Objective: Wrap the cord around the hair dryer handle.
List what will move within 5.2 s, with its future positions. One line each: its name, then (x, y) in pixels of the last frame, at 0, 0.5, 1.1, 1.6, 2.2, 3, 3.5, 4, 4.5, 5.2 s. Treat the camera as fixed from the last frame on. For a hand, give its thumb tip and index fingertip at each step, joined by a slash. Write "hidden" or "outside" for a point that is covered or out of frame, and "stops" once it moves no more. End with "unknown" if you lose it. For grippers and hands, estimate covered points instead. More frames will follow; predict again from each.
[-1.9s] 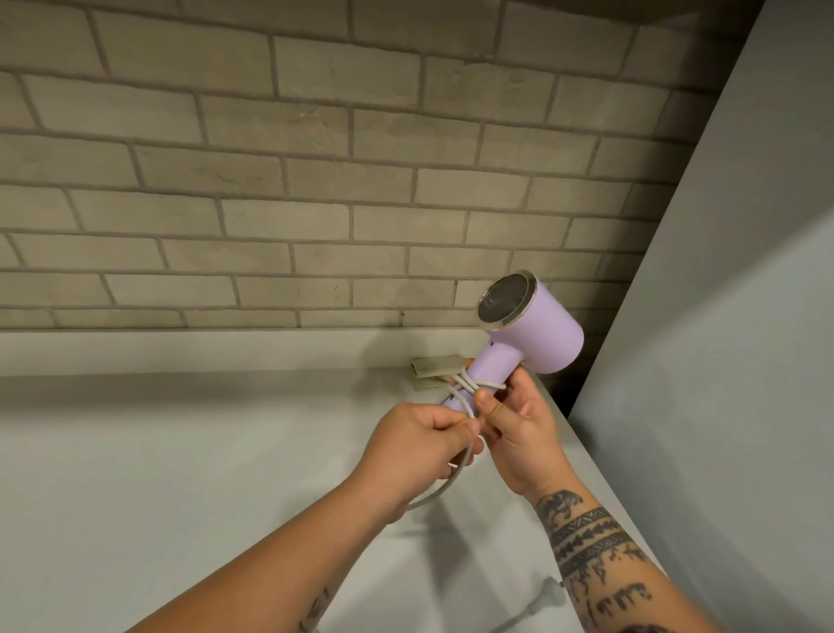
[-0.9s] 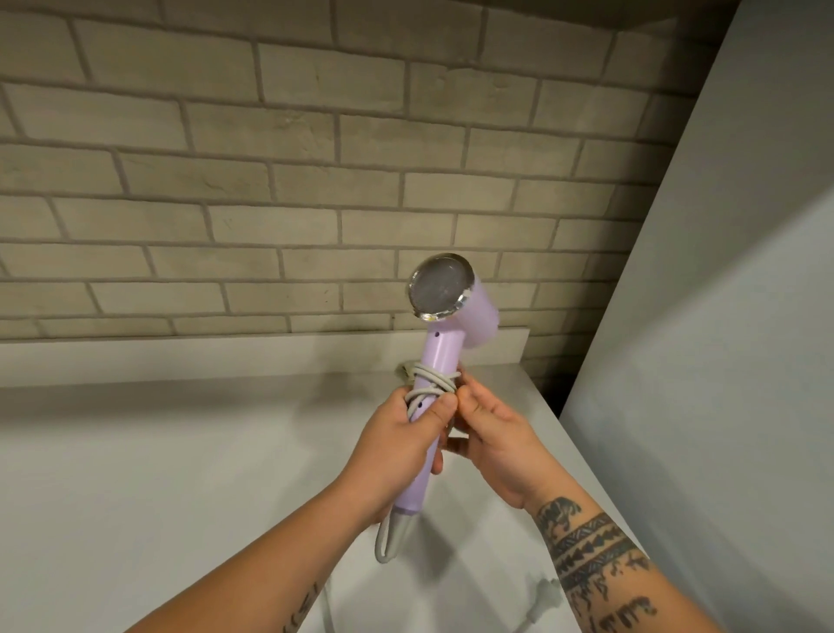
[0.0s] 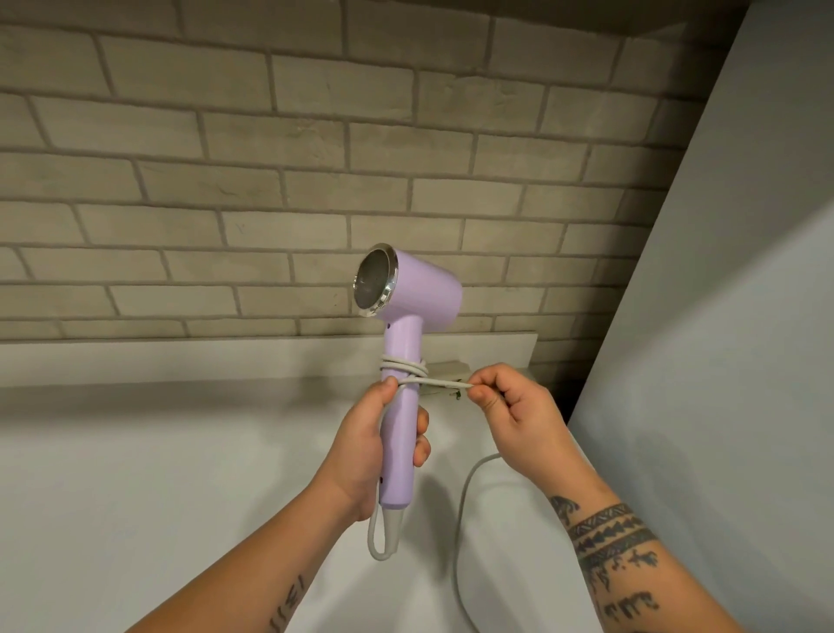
lilac hair dryer with gray cord: (404, 350) (417, 343) (408, 346) (416, 342) (434, 346) (444, 345) (404, 346) (365, 340) (356, 333) (344, 323)
left hand: (395, 380)/(416, 408) (405, 357)/(442, 407) (397, 358)/(445, 395) (413, 355)/(444, 377) (412, 367)/(413, 369) (441, 375)/(447, 381) (425, 390)/(397, 398) (399, 368)/(390, 392) (381, 369)/(366, 386) (296, 338)/(379, 392)
right hand: (472, 388)/(469, 394) (453, 403)/(442, 415) (428, 408)/(425, 416) (419, 414)/(415, 428) (447, 409)/(444, 427) (447, 403)/(443, 409) (410, 418)/(401, 410) (407, 404)/(368, 413) (425, 403)/(409, 424) (392, 388)/(372, 404)

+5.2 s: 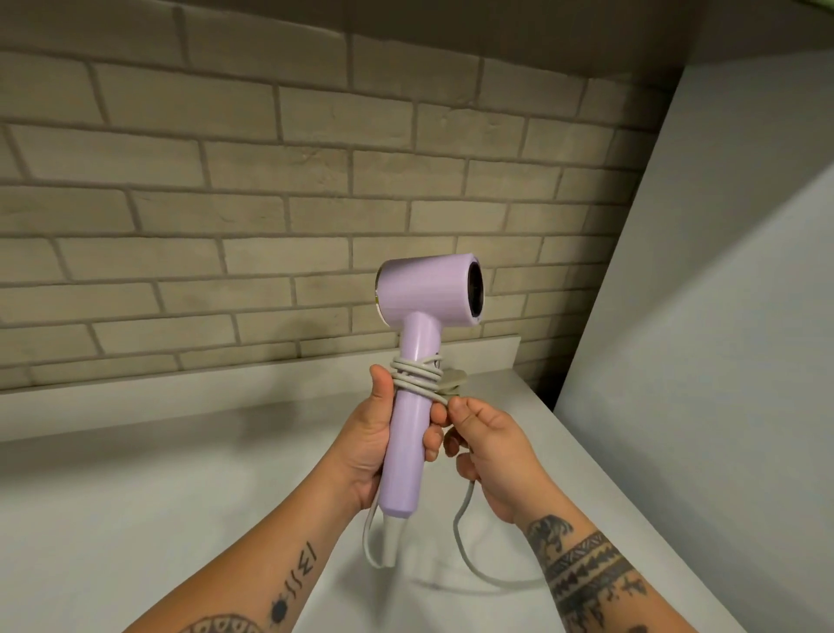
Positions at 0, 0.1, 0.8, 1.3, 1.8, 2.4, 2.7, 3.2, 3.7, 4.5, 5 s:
lilac hair dryer with gray cord: (420, 350) (424, 350) (473, 353) (473, 346) (530, 351) (518, 343) (498, 339) (517, 335) (510, 346) (492, 341) (512, 356)
left hand: (390, 368)/(448, 408) (390, 371)/(451, 409) (425, 363)/(438, 390) (474, 450)/(456, 405) (520, 465)/(535, 436) (504, 400)/(501, 413) (477, 388)/(491, 410) (478, 377)/(534, 399) (519, 393)/(516, 395) (476, 377)/(514, 417) (492, 397)/(507, 427)
right hand: (448, 403)/(433, 420) (446, 402)/(434, 413) (472, 394)/(487, 343) (485, 389)/(487, 355) (548, 377)/(504, 392) (520, 378)/(505, 367) (516, 383)/(505, 366) (517, 377)/(501, 346) (511, 392)/(512, 350) (504, 382)/(483, 393) (502, 403)/(504, 364)

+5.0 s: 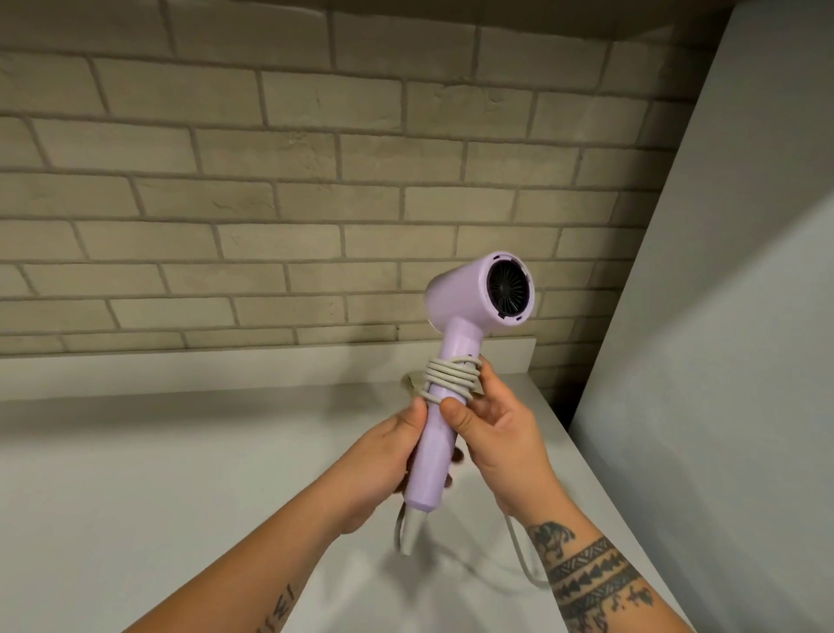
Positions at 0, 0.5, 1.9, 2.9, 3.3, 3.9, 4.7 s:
lilac hair dryer with gray cord: (460, 352) (453, 342) (361, 369) (366, 387) (363, 383) (361, 388) (374, 394)
left hand: (429, 396)/(452, 432) (442, 413)/(445, 407) (414, 375)/(390, 379) (392, 408)/(409, 391) (421, 366)/(400, 379) (380, 421)/(402, 387) (427, 398)/(409, 393)
right hand: (439, 403)/(449, 361) (424, 396)/(464, 334) (387, 441)/(386, 393) (396, 419)/(377, 443) (385, 437)/(395, 408) (383, 442)/(409, 440) (381, 455)/(406, 409)

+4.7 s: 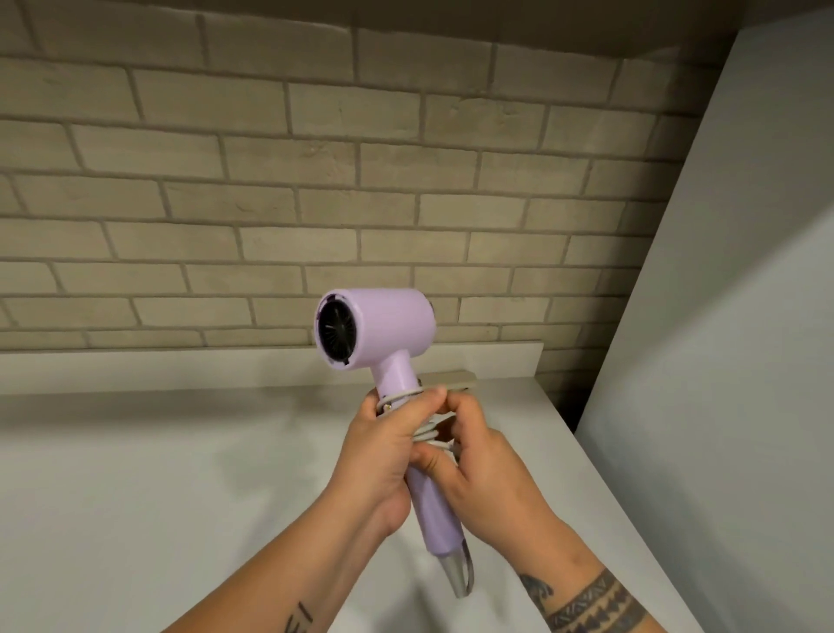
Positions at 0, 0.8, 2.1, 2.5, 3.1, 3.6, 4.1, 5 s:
lilac hair dryer with gray cord: (399, 389) (413, 377) (420, 383) (415, 387) (383, 372) (402, 372) (347, 381) (304, 369)
left hand: (449, 393)/(430, 389) (416, 417)/(425, 383) (444, 390)/(442, 385) (465, 423)/(443, 393) (430, 388)/(394, 381) (448, 385)/(417, 382) (397, 374)/(366, 387) (344, 368)/(315, 374)
right hand: (407, 445)/(429, 404) (427, 452)/(443, 424) (420, 459)/(432, 425) (435, 428)/(430, 439) (458, 430)/(473, 460) (487, 394)/(479, 401) (424, 486)/(440, 444) (392, 438)/(413, 432)

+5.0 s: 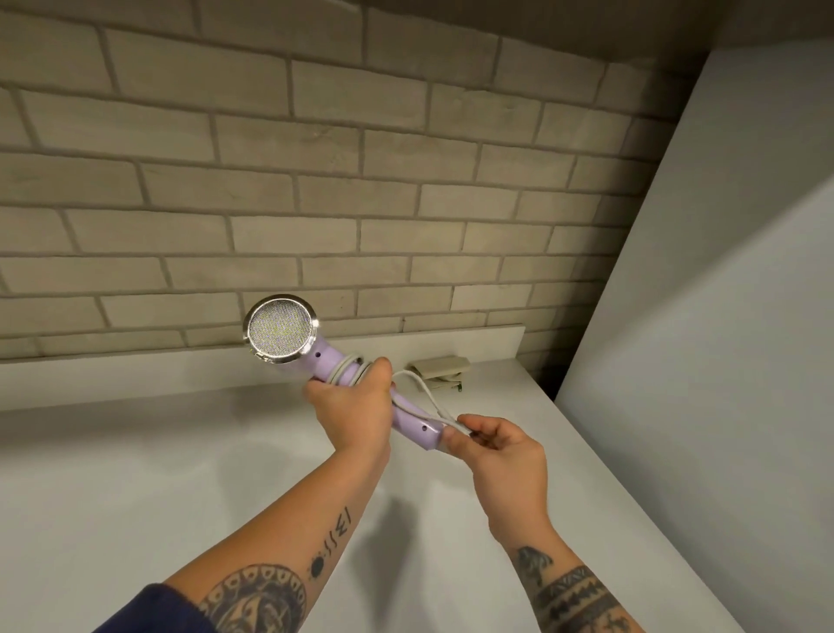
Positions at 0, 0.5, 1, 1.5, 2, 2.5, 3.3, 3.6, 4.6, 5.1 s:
lilac hair dryer with gray cord: (339, 368) (334, 356) (340, 364) (353, 369) (355, 363) (381, 366) (364, 371) (366, 366) (379, 377) (361, 381)
left hand: (383, 365)/(347, 372) (382, 354)/(339, 358) (387, 369)/(346, 365) (385, 354)/(362, 373) (388, 354)/(361, 366) (411, 363)/(374, 362) (398, 365)/(375, 373) (400, 359)/(374, 370) (410, 376)/(387, 384) (384, 381)/(362, 391)
right hand: (444, 429)/(461, 422) (452, 436)/(454, 435) (448, 426)/(451, 422) (434, 437)/(432, 410) (453, 429)/(462, 437) (474, 432)/(466, 424) (484, 422)/(478, 409) (493, 411)/(495, 404) (491, 433)/(498, 435) (455, 458)/(462, 417)

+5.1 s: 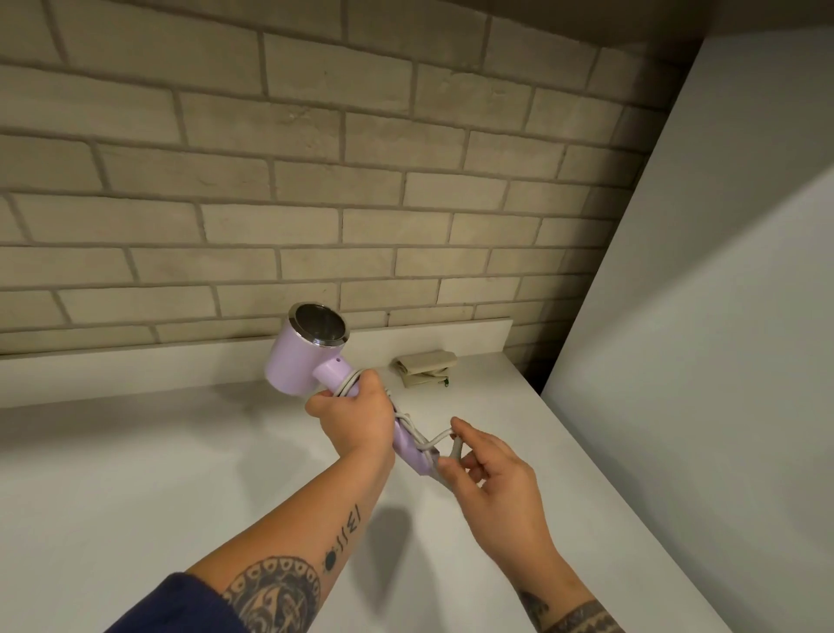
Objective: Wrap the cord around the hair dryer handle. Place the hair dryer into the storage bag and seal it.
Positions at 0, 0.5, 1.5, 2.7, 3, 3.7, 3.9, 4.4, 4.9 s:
lilac hair dryer with gray cord: (343, 381) (341, 378) (379, 370) (350, 489) (353, 491) (356, 493) (355, 495) (351, 511) hidden
left hand: (368, 381)/(345, 391) (366, 380)/(342, 391) (400, 357)/(398, 365) (375, 482)/(362, 485) (353, 482)/(355, 491) (353, 486)/(345, 511) (354, 445)/(347, 463) (411, 365)/(404, 383) (426, 340)/(399, 369)
right hand: (442, 462)/(449, 419) (443, 459)/(447, 452) (435, 444)/(439, 412) (358, 553)/(356, 525) (362, 534)/(360, 520) (372, 527)/(364, 517) (399, 509)/(405, 494) (481, 392)/(476, 411) (457, 343)/(454, 374)

